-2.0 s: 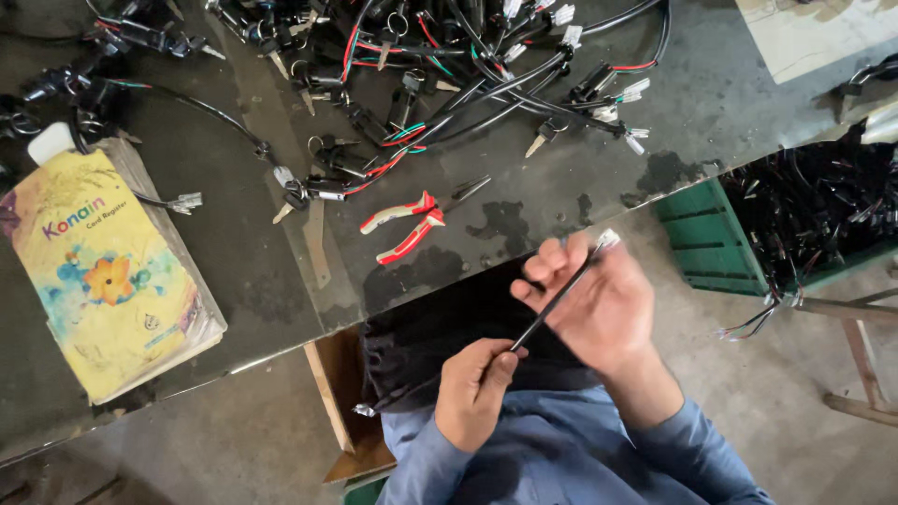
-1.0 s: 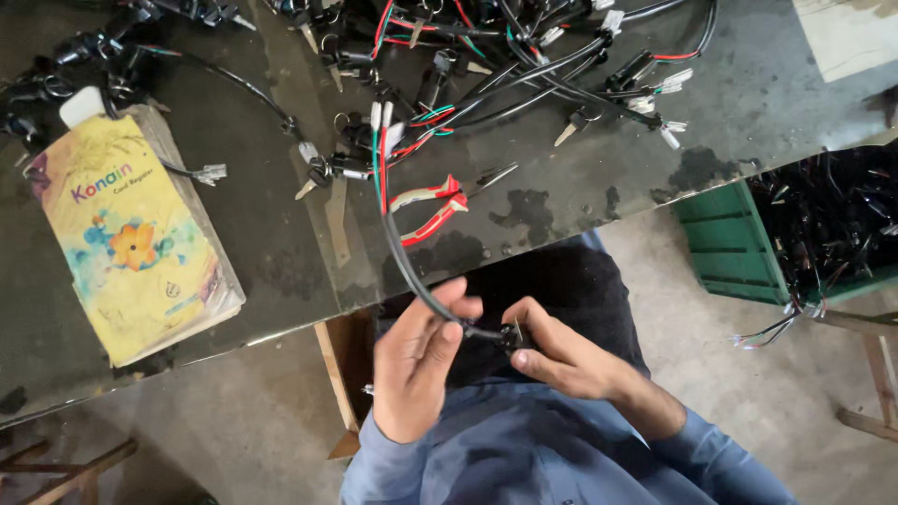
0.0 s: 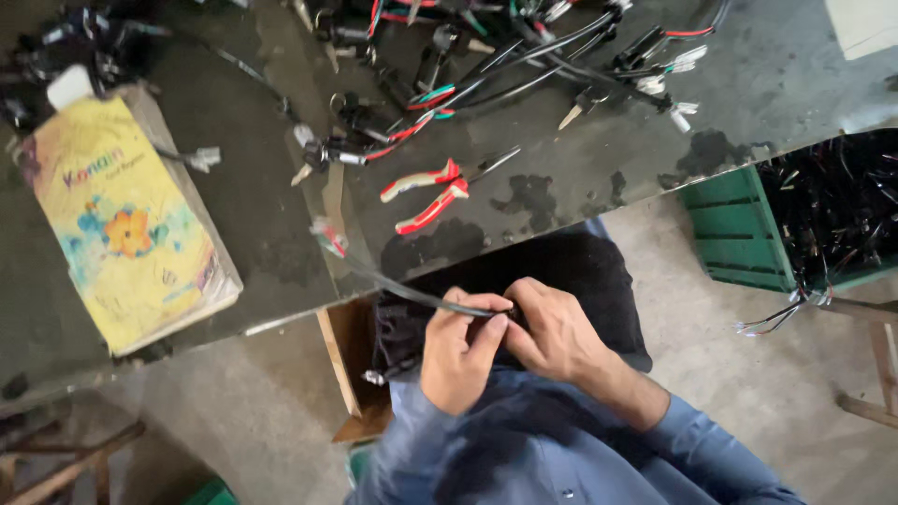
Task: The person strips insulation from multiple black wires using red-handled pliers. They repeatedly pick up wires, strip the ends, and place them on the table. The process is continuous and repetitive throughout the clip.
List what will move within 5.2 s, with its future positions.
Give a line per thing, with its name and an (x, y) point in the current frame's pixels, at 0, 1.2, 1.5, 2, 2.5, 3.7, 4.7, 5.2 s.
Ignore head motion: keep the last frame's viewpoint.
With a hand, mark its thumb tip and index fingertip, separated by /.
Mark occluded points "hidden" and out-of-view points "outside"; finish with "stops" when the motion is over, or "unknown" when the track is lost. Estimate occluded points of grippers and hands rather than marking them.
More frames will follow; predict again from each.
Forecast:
red-handled needle-nose pliers: (452, 182) (516, 315) (508, 309) (500, 319) (506, 319) (485, 289) (511, 124) (511, 124)
black wire with key switch and white connector: (424, 299) (470, 247) (463, 234) (456, 239) (453, 238) hidden hidden hidden
black wire with key switch and white connector: hidden hidden hidden hidden hidden hidden outside (324, 9)
left hand: (499, 317)/(502, 299) (524, 331)/(520, 303) (519, 337)/(515, 311) (502, 332)/(488, 323) (514, 335)/(497, 325) (488, 298)/(480, 280) outside outside
right hand: (503, 329)/(511, 307) (549, 330)/(528, 279) (533, 317)/(525, 269) (538, 304)/(534, 275) (538, 307)/(532, 278) (678, 185)/(740, 144) (469, 327)/(470, 296) (427, 378)/(427, 342)

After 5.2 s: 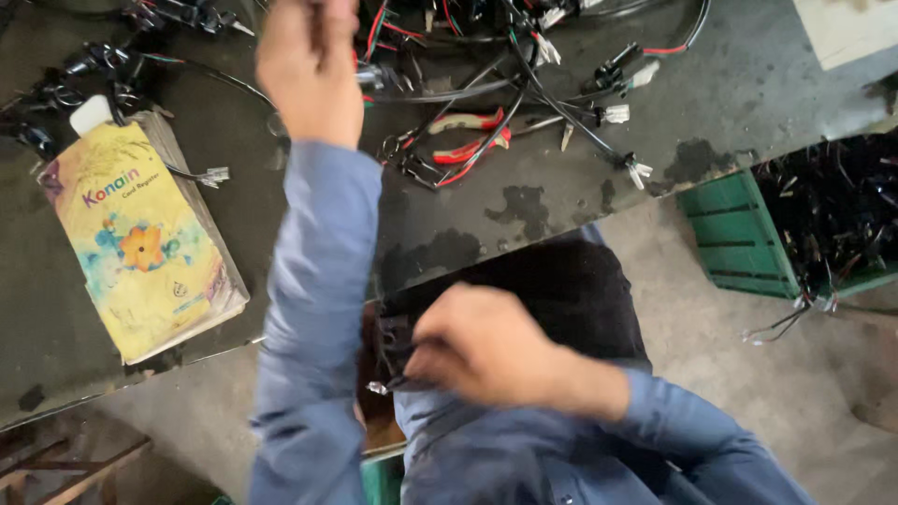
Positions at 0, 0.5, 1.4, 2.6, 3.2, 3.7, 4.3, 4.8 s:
black wire with key switch and white connector: (320, 28) (303, 3) (325, 106) (393, 208) (535, 301) (425, 283) (403, 303) (398, 288)
left hand: (328, 10)/(325, 14) outside (343, 110)/(340, 95) (385, 222)/(422, 208) (503, 331)/(511, 325) (428, 317)/(459, 301) (475, 324)/(461, 297) (485, 328)/(468, 308)
right hand: (419, 374)/(418, 339) outside/(399, 503) (439, 187)/(408, 113) (465, 308)/(477, 211) (521, 298)/(502, 299) (485, 351)/(474, 323) (499, 337)/(494, 305) (494, 346)/(485, 308)

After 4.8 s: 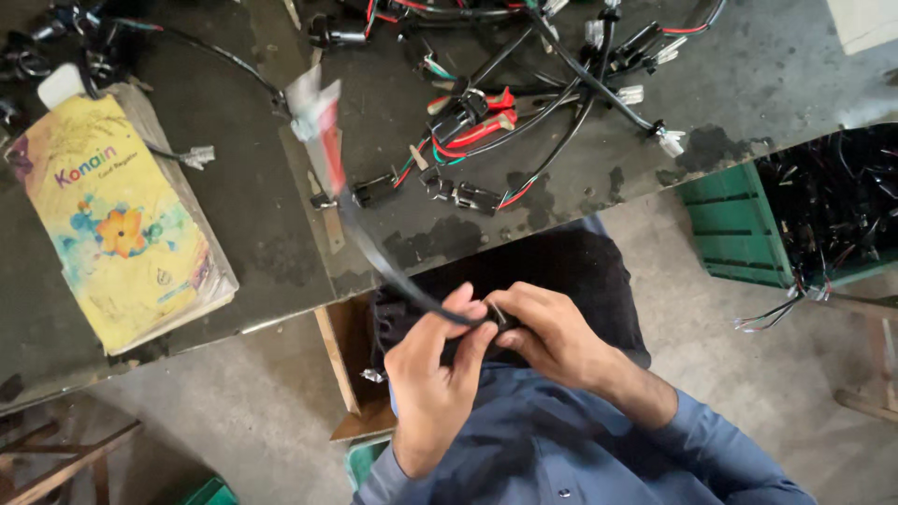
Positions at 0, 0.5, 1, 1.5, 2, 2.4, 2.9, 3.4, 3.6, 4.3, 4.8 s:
red-handled needle-nose pliers: (498, 112) (498, 112) (498, 112) (498, 112) (495, 114) (490, 187) (512, 317) (494, 310) (496, 322) (500, 329) (453, 291)
black wire with key switch and white connector: (397, 281) (413, 286) (448, 254) (582, 174) (551, 167) (508, 182) (459, 263) (447, 235) (441, 244) (413, 327) hidden
left hand: (488, 324)/(470, 303) (501, 326)/(504, 300) (522, 319)/(513, 277) (452, 104)/(446, 60) (479, 150)/(471, 108) (492, 222)/(468, 179) (522, 332)/(517, 303) (494, 325)/(483, 314) (498, 328)/(485, 319) (509, 322)/(499, 300) (464, 302)/(445, 284)
right hand: (496, 341)/(487, 302) (509, 332)/(513, 308) (554, 339)/(533, 322) (583, 291)/(580, 261) (567, 296)/(566, 264) (549, 288)/(546, 258) (543, 330)/(526, 289) (518, 301)/(518, 281) (523, 303)/(518, 278) (546, 376)/(533, 340) (593, 240)/(597, 231)

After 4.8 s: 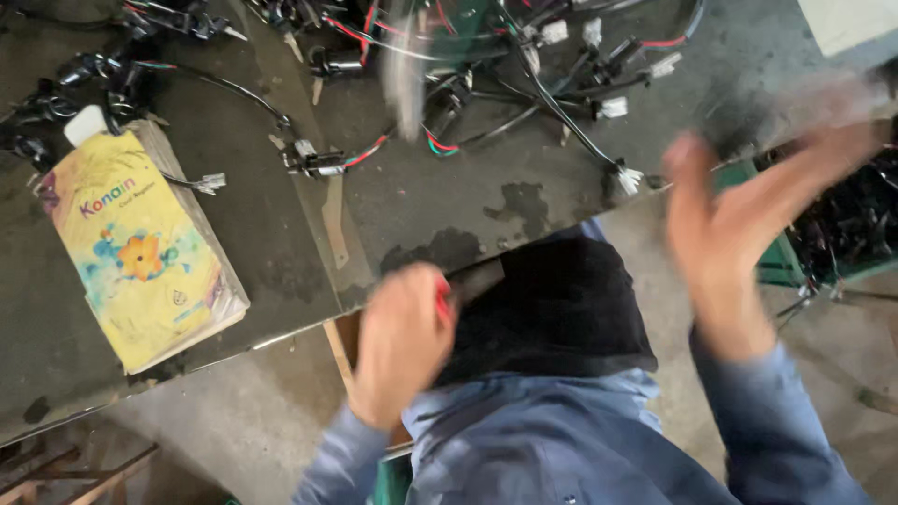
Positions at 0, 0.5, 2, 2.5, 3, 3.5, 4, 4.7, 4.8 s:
red-handled needle-nose pliers: (448, 296) hidden (407, 191) stops
black wire with key switch and white connector: (505, 126) (499, 73) (402, 304) (426, 310) (413, 269) (415, 270) (419, 276) (404, 299) (413, 307)
left hand: (458, 306)/(439, 289) (475, 117)/(473, 97) (424, 331)/(453, 335) (438, 332)/(454, 350) (454, 305)/(437, 279) (483, 324)/(463, 298) (489, 336)/(469, 311) (494, 352)/(500, 328) (509, 350)/(511, 333)
right hand: (578, 236)/(581, 227) (611, 81)/(637, 39) (486, 372)/(483, 309) (496, 362)/(485, 326) (495, 337)/(489, 310) (490, 343)/(488, 306) (495, 348)/(491, 309) (510, 347)/(509, 346) (510, 346)/(510, 348)

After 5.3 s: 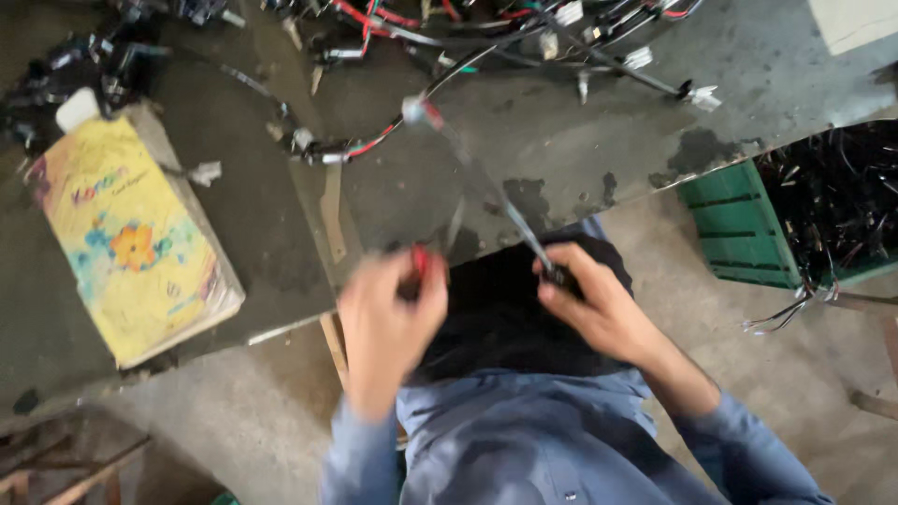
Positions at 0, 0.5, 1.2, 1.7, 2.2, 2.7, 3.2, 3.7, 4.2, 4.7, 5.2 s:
red-handled needle-nose pliers: (427, 264) (507, 321) (487, 333) (495, 341) (463, 278) (462, 151) stops
black wire with key switch and white connector: (508, 210) (445, 267) (442, 251) (416, 335) hidden hidden hidden hidden hidden hidden hidden
black wire with key switch and white connector: (438, 84) (438, 84) (438, 84) (438, 84) (438, 84) (446, 92) (439, 163) (553, 278) (383, 318) (398, 279) (401, 260)
left hand: (443, 276)/(431, 265) (516, 335)/(506, 316) (501, 341)/(486, 328) (509, 329)/(494, 312) (475, 291)/(451, 278) (398, 123)/(398, 119) (413, 219)/(425, 224) (513, 332)/(511, 314) (413, 333)/(443, 335) (479, 306)/(465, 285) (489, 316)/(467, 276)
right hand: (537, 294)/(535, 270) (527, 330)/(509, 286) (521, 316)/(520, 282) (540, 377)/(535, 348) (671, 171)/(734, 130) (537, 90)/(543, 23) (533, 120)/(549, 51) (554, 265)/(538, 276) (481, 342)/(486, 315) (488, 324)/(483, 293) (488, 317)/(485, 295)

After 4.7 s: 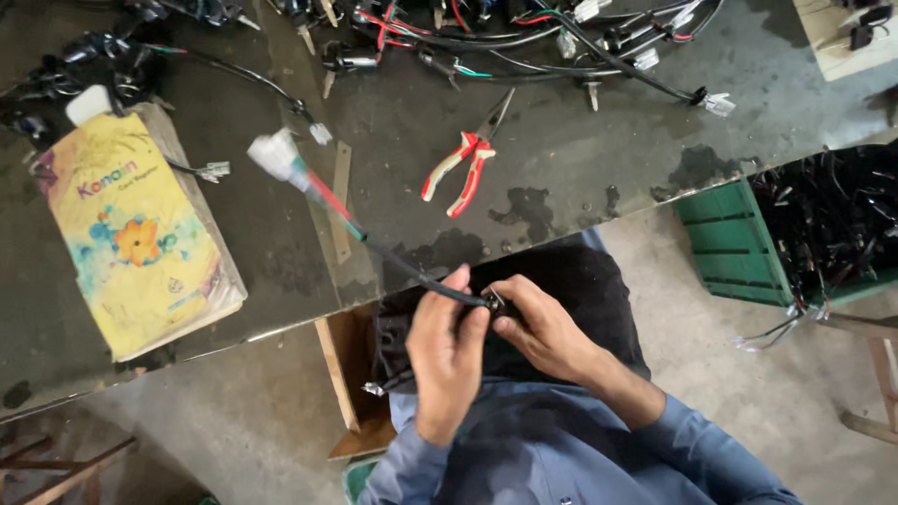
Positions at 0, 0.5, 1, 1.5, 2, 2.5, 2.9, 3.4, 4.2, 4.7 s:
red-handled needle-nose pliers: (474, 149) (474, 149) (474, 149) (473, 138) (519, 325) (509, 313) (506, 317) (514, 335) (490, 212) (485, 170)
black wire with key switch and white connector: (407, 268) (411, 249) (399, 247) (522, 162) (468, 241) (474, 217) (467, 218) (436, 307) hidden hidden
left hand: (485, 300)/(473, 278) (496, 311)/(475, 270) (499, 324)/(503, 304) (495, 178)/(447, 139) (529, 337)/(520, 313) (506, 331)/(497, 313) (517, 330)/(502, 323) (521, 329)/(518, 303) (469, 182)/(462, 134) (422, 112)/(439, 70)
right hand: (492, 319)/(489, 288) (493, 313)/(491, 290) (506, 319)/(509, 321) (539, 272)/(548, 241) (548, 326)/(535, 283) (536, 303)/(533, 276) (542, 299)/(541, 266) (553, 374)/(545, 344) (683, 136)/(701, 108) (625, 94)/(645, 32)

